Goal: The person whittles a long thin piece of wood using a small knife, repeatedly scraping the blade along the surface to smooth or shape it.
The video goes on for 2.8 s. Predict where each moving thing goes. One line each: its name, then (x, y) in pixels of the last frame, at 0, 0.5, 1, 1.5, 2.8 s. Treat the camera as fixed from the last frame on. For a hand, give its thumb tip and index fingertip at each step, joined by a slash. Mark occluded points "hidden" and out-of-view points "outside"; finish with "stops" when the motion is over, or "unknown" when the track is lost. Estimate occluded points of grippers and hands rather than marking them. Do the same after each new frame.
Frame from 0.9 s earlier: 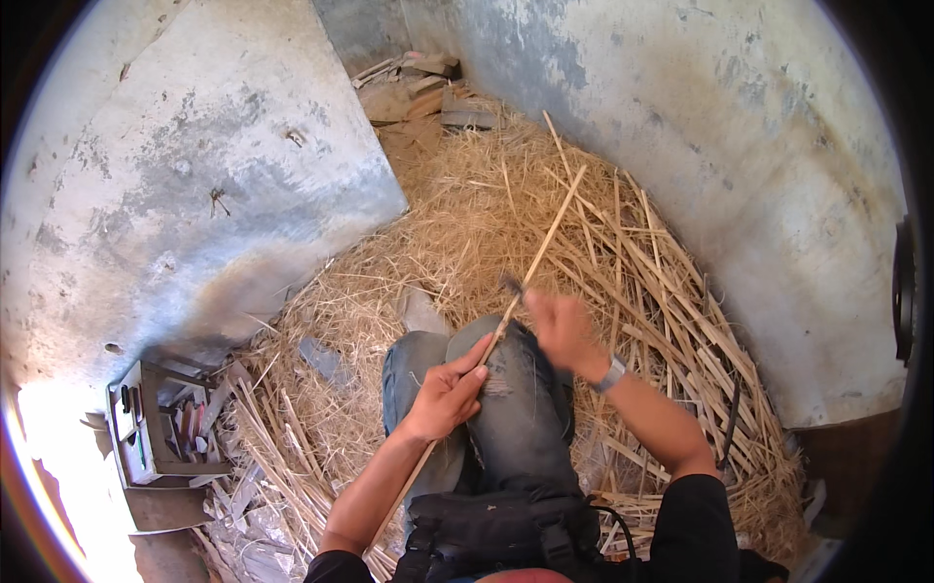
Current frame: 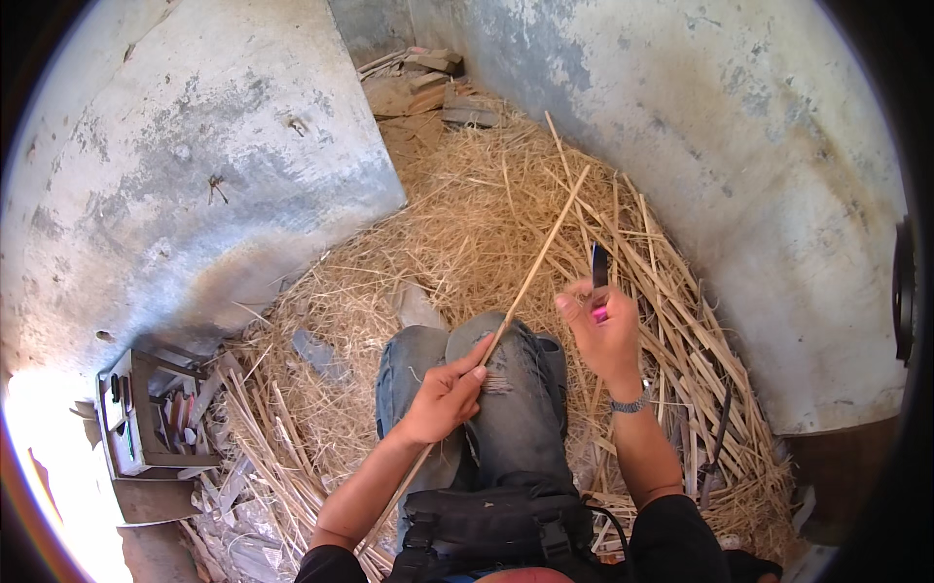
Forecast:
long thin wooden strip: (490, 350) (488, 368) (481, 370) (481, 387) (489, 391)
small knife with pink handle: (600, 278) (515, 338) (504, 332) (584, 251) (641, 190)
left hand: (484, 373)/(493, 341) (477, 397)/(488, 362) (469, 401)/(481, 368) (459, 417)/(480, 390) (457, 429)/(476, 405)
right hand: (562, 303)/(565, 305) (518, 344)/(540, 353) (508, 342)/(534, 347) (583, 267)/(589, 291) (634, 200)/(641, 223)

